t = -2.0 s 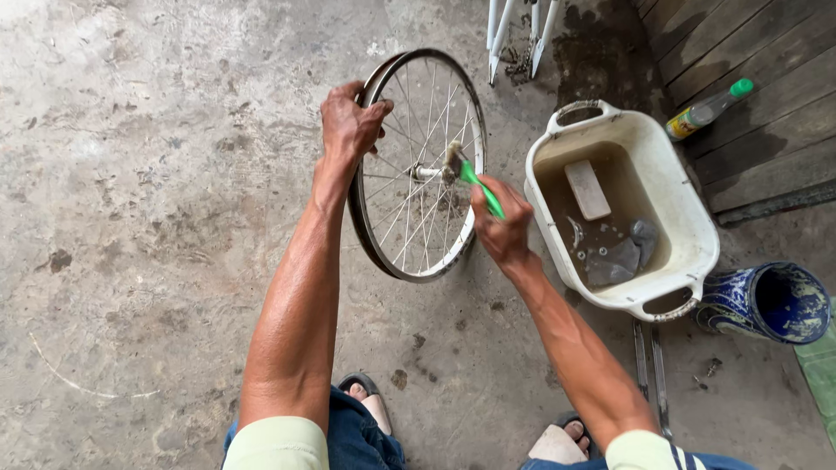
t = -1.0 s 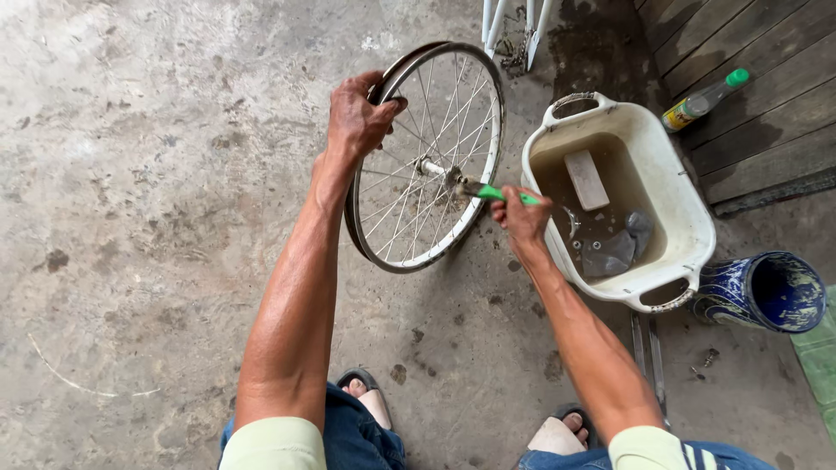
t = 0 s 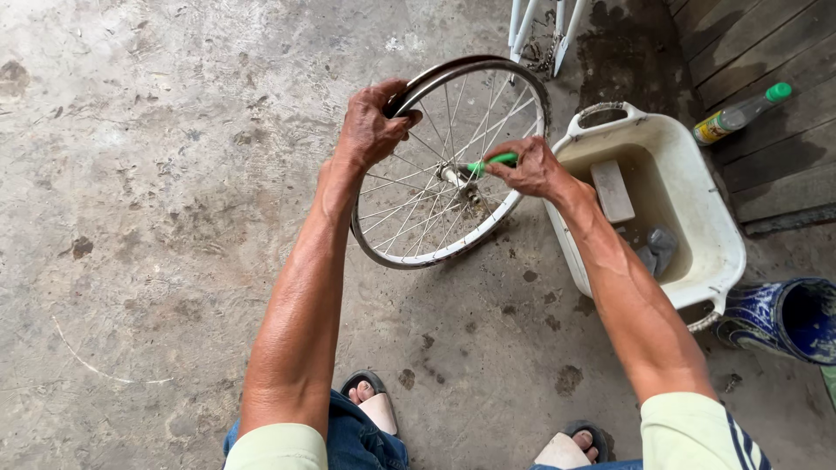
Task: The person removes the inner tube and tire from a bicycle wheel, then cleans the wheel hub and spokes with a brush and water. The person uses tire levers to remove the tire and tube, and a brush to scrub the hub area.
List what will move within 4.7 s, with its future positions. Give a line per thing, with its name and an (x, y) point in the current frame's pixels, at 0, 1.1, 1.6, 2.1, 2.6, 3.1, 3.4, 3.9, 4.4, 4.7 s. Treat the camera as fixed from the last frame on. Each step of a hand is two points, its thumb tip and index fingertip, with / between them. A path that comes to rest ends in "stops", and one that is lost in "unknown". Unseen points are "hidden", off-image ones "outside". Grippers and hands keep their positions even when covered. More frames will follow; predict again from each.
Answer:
spoked bicycle wheel without tire: (451, 168) (423, 165) (421, 166) (444, 173) (453, 176) (456, 176) stops
green-handled brush: (481, 166) (730, 208) (759, 318) (708, 254) (473, 214) (471, 212) (466, 202) stops
left hand: (417, 118)/(415, 87) (405, 99)/(388, 74) (399, 92)/(380, 81) (427, 87)/(409, 83) (443, 93)/(420, 85) (443, 96)/(422, 88) (445, 96)/(425, 91) (449, 92)/(428, 85) (447, 98)/(431, 93) (445, 98)/(425, 91)
right hand: (492, 172)/(484, 164) (743, 204)/(740, 211) (745, 314)/(756, 317) (724, 275)/(714, 267) (486, 223)/(483, 217) (480, 220)/(480, 207) (473, 222)/(469, 204) (474, 224)/(475, 201) (484, 217)/(481, 212) (477, 220)/(475, 198)

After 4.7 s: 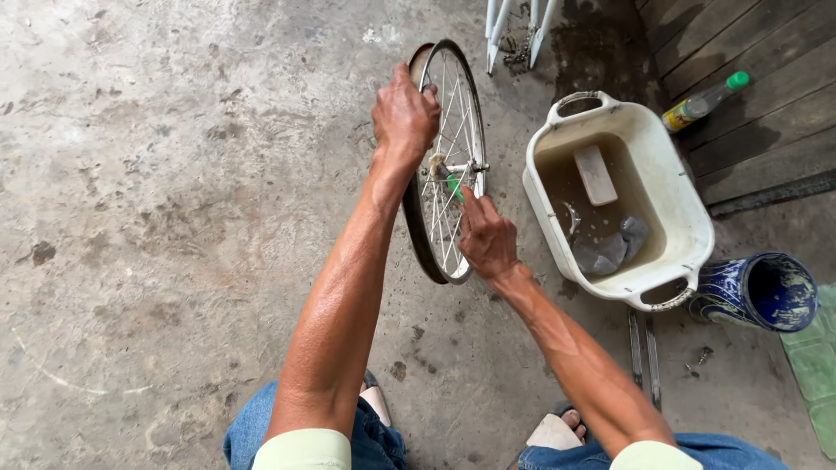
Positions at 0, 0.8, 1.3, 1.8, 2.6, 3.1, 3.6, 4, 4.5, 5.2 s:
spoked bicycle wheel without tire: (445, 164) (438, 177) (437, 188) (406, 176) (414, 174) (408, 172) (414, 172) (415, 172) (414, 172) (421, 174)
green-handled brush: (456, 188) (461, 217) (524, 187) (507, 193) (446, 198) (457, 195) (443, 202) (449, 197) (446, 200) (435, 196)
left hand: (428, 89)/(408, 82) (423, 94)/(393, 84) (454, 114)/(426, 105) (384, 122)/(375, 106) (431, 122)/(380, 114) (427, 117)/(380, 109) (437, 120)/(385, 113) (439, 116)/(388, 108) (442, 114)/(395, 107) (454, 118)/(404, 107)
right hand: (464, 210)/(461, 188) (479, 223)/(465, 220) (545, 194)/(536, 187) (519, 205)/(512, 195) (462, 210)/(455, 194) (465, 209)/(460, 194) (455, 209)/(450, 202) (460, 209)/(456, 198) (460, 207)/(456, 200) (452, 207)/(451, 206)

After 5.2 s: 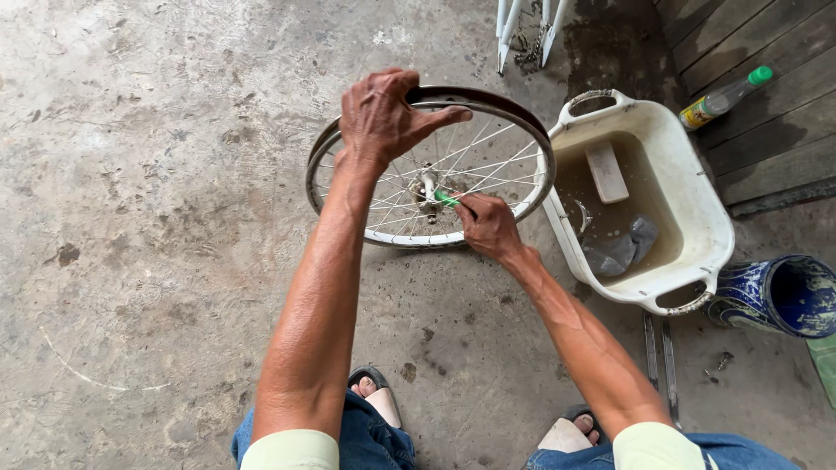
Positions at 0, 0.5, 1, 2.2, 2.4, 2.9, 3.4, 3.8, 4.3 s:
spoked bicycle wheel without tire: (430, 176) (426, 175) (427, 176) (375, 184) (386, 177) (399, 174) (411, 171) (423, 170) (434, 163)
green-handled brush: (445, 197) (463, 191) (463, 197) (411, 215) (418, 211) (470, 215) (471, 202) (480, 201) (684, 201)
left hand: (463, 120)/(413, 109) (455, 114)/(403, 110) (460, 116)/(407, 110) (320, 105)/(290, 131) (345, 97)/(314, 121) (383, 86)/(364, 103) (404, 76)/(380, 90) (420, 74)/(392, 37) (403, 81)/(424, 61)
right hand: (462, 208)/(461, 207) (474, 204)/(469, 192) (476, 207)/(471, 196) (428, 222)/(422, 219) (432, 221)/(426, 215) (481, 228)/(481, 216) (481, 214)/(477, 202) (492, 209)/(484, 203) (710, 217)/(710, 212)

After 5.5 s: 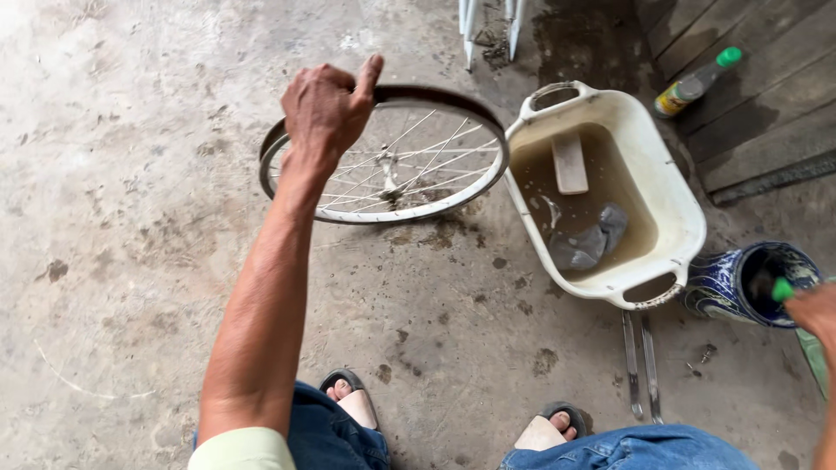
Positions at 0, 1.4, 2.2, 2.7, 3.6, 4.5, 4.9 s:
spoked bicycle wheel without tire: (384, 159) (402, 160) (401, 162) (398, 159) (374, 155) (390, 155) (390, 156)
green-handled brush: (782, 290) (433, 163) (437, 167) (436, 165) (445, 181) (435, 166) (438, 168)
left hand: (375, 65)/(350, 115) (420, 58)/(404, 107) (420, 60)/(401, 111) (407, 58)/(388, 105) (378, 112)/(361, 106) (374, 103)/(363, 105) (369, 105)/(358, 110)
right hand: (774, 313)/(782, 315) (454, 165)/(460, 172) (465, 169)/(466, 172) (454, 165)/(458, 169) (459, 199)/(457, 184) (450, 180)/(447, 168) (453, 175)/(450, 168)

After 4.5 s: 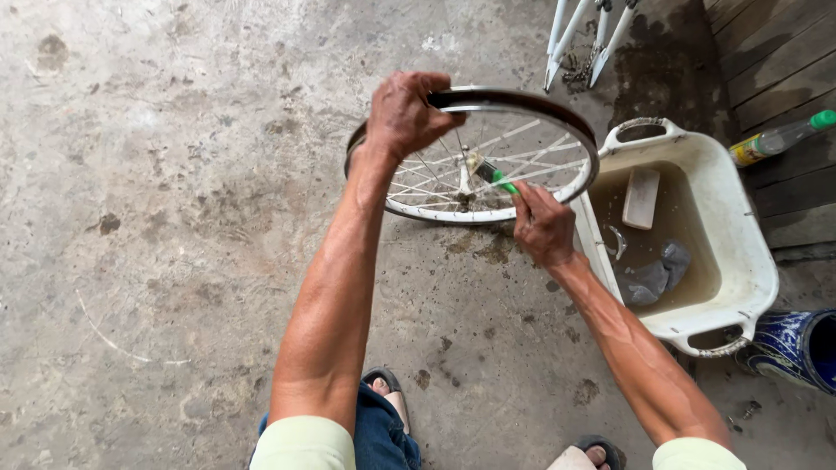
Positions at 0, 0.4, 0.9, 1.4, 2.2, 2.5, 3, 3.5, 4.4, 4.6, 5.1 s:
spoked bicycle wheel without tire: (468, 163) (466, 165) (445, 175) (463, 170) (435, 161) (420, 159) (423, 163) stops
green-handled brush: (500, 180) (504, 183) (467, 198) (487, 189) (509, 198) (495, 191) (449, 187) (456, 186) (458, 188) (469, 186) (479, 186)
left hand: (463, 110)/(451, 111) (457, 111)/(444, 114) (496, 162)/(484, 136) (497, 149)/(485, 132) (483, 135)/(447, 112) (484, 122)/(442, 102) (484, 133)/(446, 114) (500, 131)/(461, 107) (510, 135)/(468, 111) (509, 131)/(467, 107) (505, 124)/(464, 106)
right hand: (513, 197)/(512, 184) (517, 192)/(514, 185) (484, 210)/(478, 196) (500, 198)/(502, 190) (526, 202)/(522, 196) (507, 205)/(505, 193) (460, 197)/(458, 186) (469, 198)/(469, 188) (467, 198)/(467, 189) (480, 192)/(480, 182) (493, 194)/(491, 187)

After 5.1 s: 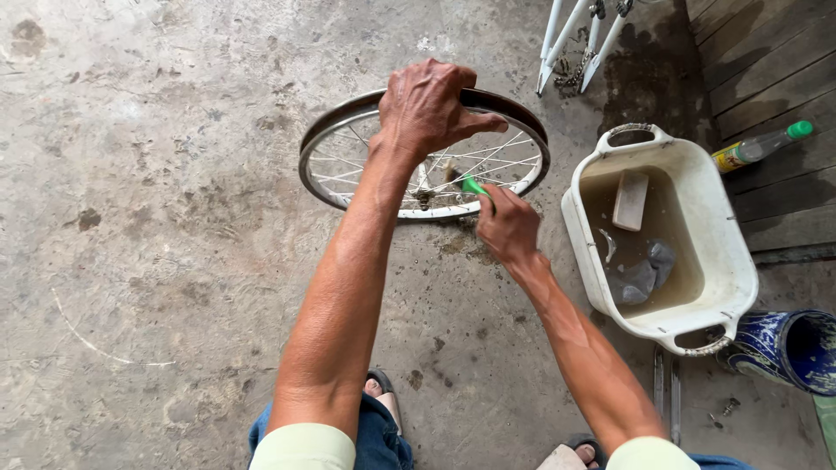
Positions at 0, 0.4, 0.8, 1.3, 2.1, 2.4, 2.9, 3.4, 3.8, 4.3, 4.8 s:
spoked bicycle wheel without tire: (425, 161) (428, 162) (429, 162) (430, 164) (428, 164) (422, 164) (399, 162) (457, 161) (452, 168) stops
green-handled brush: (473, 187) (467, 186) (474, 186) (465, 197) (453, 190) (476, 193) (475, 224) (523, 197) (479, 185) (469, 183) (474, 192)
left hand: (503, 125)/(462, 106) (509, 133)/(465, 110) (513, 141)/(471, 116) (510, 148)/(469, 123) (503, 148)/(463, 123) (492, 140)/(450, 118) (482, 148)/(457, 129) (447, 137)/(434, 129) (514, 164)/(476, 134) (494, 161)/(450, 136) (502, 172)/(458, 143)
right hand: (487, 194)/(485, 188) (478, 198)/(476, 187) (486, 197)/(482, 187) (476, 204)/(471, 195) (465, 202)/(461, 194) (487, 201)/(485, 193) (489, 232)/(487, 225) (532, 210)/(532, 203) (490, 197)/(487, 185) (480, 193)/(478, 183) (486, 198)/(484, 188)

